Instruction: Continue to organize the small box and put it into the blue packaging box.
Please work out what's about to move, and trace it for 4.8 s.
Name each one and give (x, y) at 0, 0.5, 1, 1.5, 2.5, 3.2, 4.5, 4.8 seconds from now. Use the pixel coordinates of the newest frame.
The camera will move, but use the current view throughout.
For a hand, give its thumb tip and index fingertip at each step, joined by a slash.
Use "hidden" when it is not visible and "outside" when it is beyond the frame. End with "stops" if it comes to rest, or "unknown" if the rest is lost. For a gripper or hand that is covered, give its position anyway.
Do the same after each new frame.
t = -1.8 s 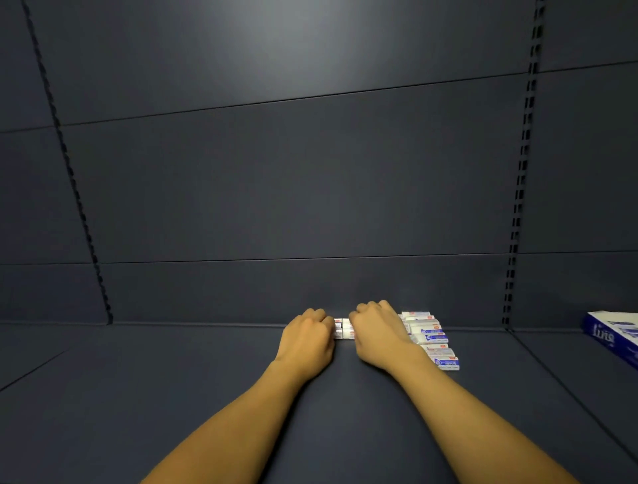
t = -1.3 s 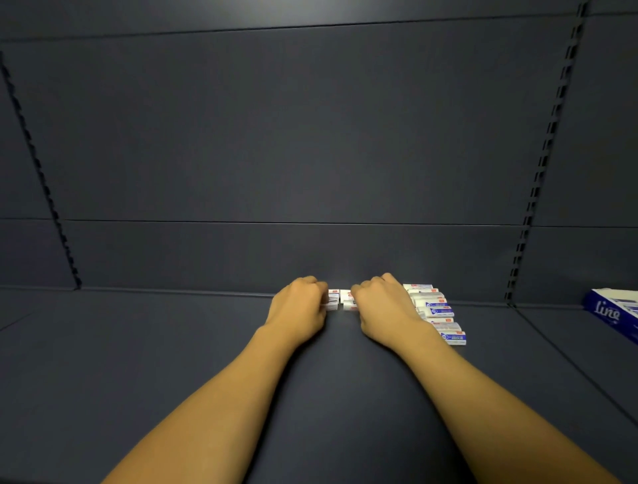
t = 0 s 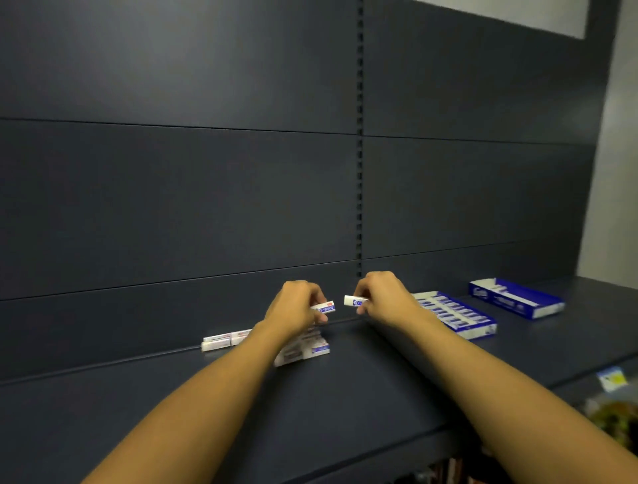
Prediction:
small white and blue box: (323, 307) (447, 319) (542, 330) (543, 311) (510, 280) (508, 285) (501, 295) (501, 296)
small white and blue box: (356, 301) (504, 333) (624, 350) (621, 326) (542, 284) (521, 285) stops
left hand: (325, 323)/(323, 310) (431, 323)/(438, 320) (530, 335)/(525, 325) (536, 315)/(528, 307) (503, 280)/(502, 278) (495, 287)/(495, 280) (490, 292)/(490, 291) (489, 292)/(484, 289)
right hand: (359, 310)/(356, 300) (512, 338)/(500, 328) (628, 350)/(622, 345) (616, 332)/(612, 319) (541, 285)/(535, 282) (517, 286)/(510, 282) stops

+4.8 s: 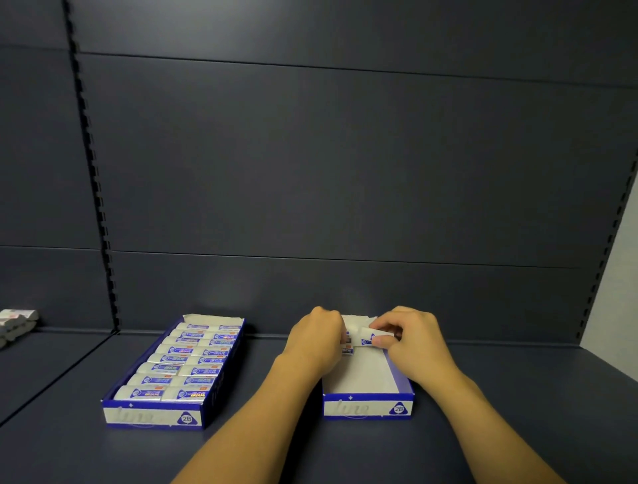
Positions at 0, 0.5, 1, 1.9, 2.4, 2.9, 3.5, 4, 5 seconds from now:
small white and blue box: (376, 337) (368, 342) (365, 350) (373, 349) hidden hidden hidden hidden hidden
left hand: (335, 336)/(337, 330) (310, 314)/(325, 307) (296, 315)/(311, 308) (275, 304)/(283, 301) (114, 341)/(134, 336) outside outside outside outside
right hand: (374, 337)/(372, 329) (364, 336)/(359, 326) (365, 338)/(361, 336) (367, 318)/(357, 313) (271, 325)/(260, 321) (17, 364)/(20, 356) outside outside outside

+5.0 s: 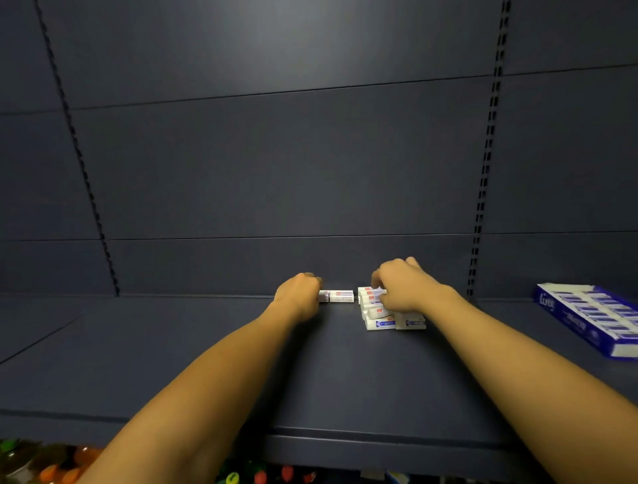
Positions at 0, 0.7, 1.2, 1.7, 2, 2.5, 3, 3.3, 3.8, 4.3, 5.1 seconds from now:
small white and blue box: (323, 297) (319, 300) (299, 296) (288, 298) (289, 297) (363, 280) (507, 316) (629, 349) outside outside outside
small white and blue box: (341, 296) (341, 296) (339, 295) (336, 300) (337, 296) (415, 293) (610, 341) outside outside outside outside
left hand: (310, 296)/(316, 290) (308, 295)/(311, 294) (297, 295)/(294, 292) (285, 307)/(285, 297) (289, 301)/(293, 287) (358, 282)/(357, 280) (496, 317)/(500, 313) (616, 355)/(603, 342) outside outside outside
right hand: (385, 290)/(376, 285) (370, 283)/(361, 282) (353, 290)/(346, 292) (347, 293)/(343, 293) (345, 298)/(337, 292) (424, 300)/(416, 292) (629, 359)/(625, 352) outside outside outside outside

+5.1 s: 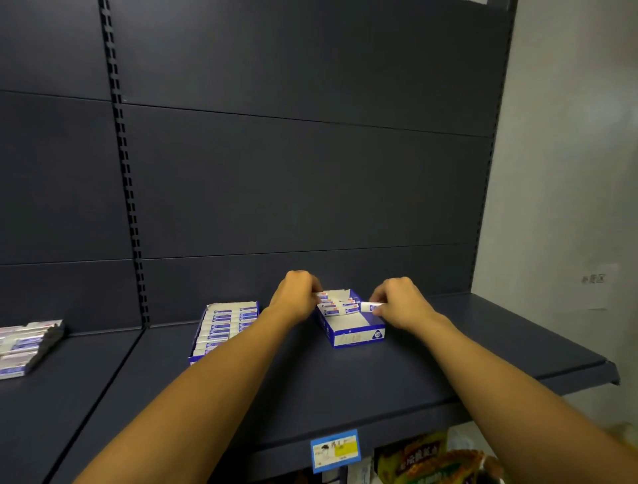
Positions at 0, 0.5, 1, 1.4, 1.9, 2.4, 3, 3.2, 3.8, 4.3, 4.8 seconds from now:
small white and blue box: (321, 296) (331, 296) (337, 306) (338, 313) (338, 315) (339, 316) (339, 315) (337, 315) (337, 315) hidden hidden
small white and blue box: (371, 306) (358, 293) (352, 302) (351, 302) (350, 302) (351, 309) (348, 314) (347, 314) (358, 312) hidden hidden
left hand: (313, 297)/(317, 294) (320, 297)/(323, 292) (325, 304)/(330, 301) (333, 306)/(330, 303) (328, 308)/(326, 306) (329, 312)/(324, 306) (326, 303)/(324, 294) (324, 299)/(326, 291) (263, 290)/(270, 285) (122, 346)/(128, 340) outside
right hand: (375, 309)/(371, 303) (355, 297)/(353, 292) (351, 304)/(347, 300) (351, 304)/(347, 298) (349, 302)/(343, 297) (350, 307)/(346, 304) (347, 311)/(342, 307) (345, 308)/(345, 312) (348, 291)/(340, 289) (266, 302)/(259, 287) (130, 348)/(127, 339)

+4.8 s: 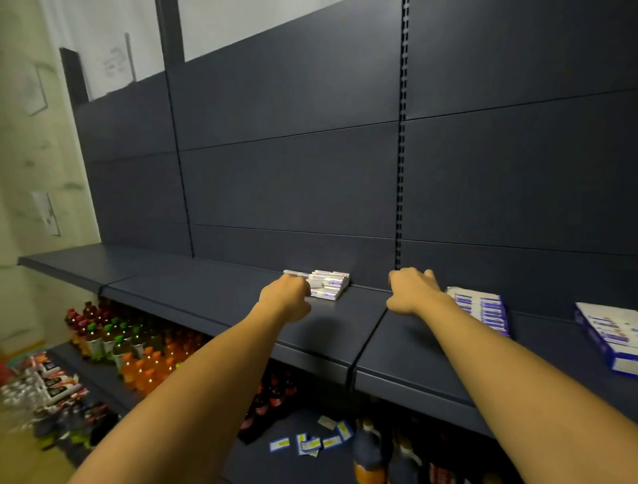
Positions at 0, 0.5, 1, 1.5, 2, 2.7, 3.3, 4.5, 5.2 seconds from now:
small white and blue box: (313, 284) (313, 284) (313, 284) (314, 283) (287, 270) (302, 273) (382, 321) (542, 354) (598, 315)
small white and blue box: (326, 296) (326, 296) (326, 296) (327, 295) (324, 297) (374, 301) (490, 372) outside outside
left hand: (303, 304)/(307, 294) (278, 300)/(285, 293) (299, 291)/(305, 289) (304, 292)/(303, 289) (279, 266)/(282, 266) (292, 270)/(301, 269) (367, 311)/(375, 312) (526, 346)/(536, 342) (581, 310)/(592, 306)
right hand: (398, 298)/(395, 291) (360, 295)/(355, 292) (330, 291)/(328, 285) (328, 296)/(329, 289) (320, 301)/(325, 293) (371, 303)/(368, 293) (489, 375)/(488, 374) outside outside

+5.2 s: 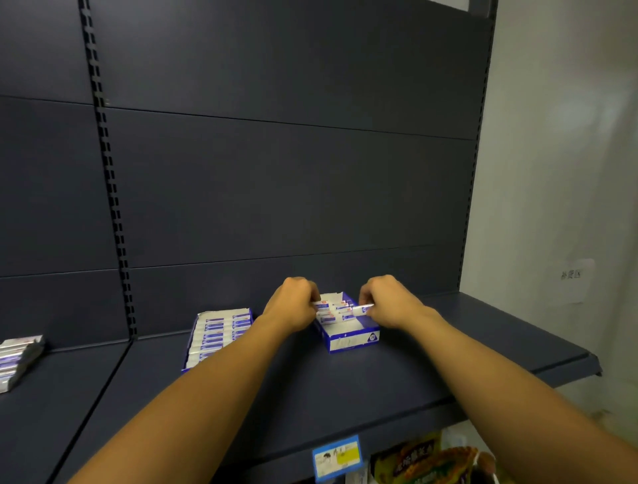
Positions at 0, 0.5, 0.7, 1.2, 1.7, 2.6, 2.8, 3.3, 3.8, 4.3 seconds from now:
small white and blue box: (320, 305) (329, 301) (330, 304) (329, 303) (333, 314) (334, 321) stops
small white and blue box: (363, 309) (352, 301) (347, 303) (347, 300) (350, 301) (349, 310) (349, 313) (345, 319) stops
left hand: (310, 306)/(316, 300) (320, 302)/(323, 299) (319, 306)/(325, 301) (317, 307)/(325, 301) (326, 312)/(329, 306) (327, 312)/(320, 307) (326, 312)/(319, 307) (322, 314)/(319, 308) (322, 314)/(319, 311) (307, 306)/(311, 303)
right hand: (370, 312)/(362, 307) (357, 303)/(351, 301) (352, 306)/(344, 301) (349, 301)/(342, 298) (351, 302)/(346, 298) (351, 306)/(344, 304) (350, 309)/(344, 308) (345, 314)/(342, 312) (345, 311)/(344, 311) (353, 310)/(357, 312)

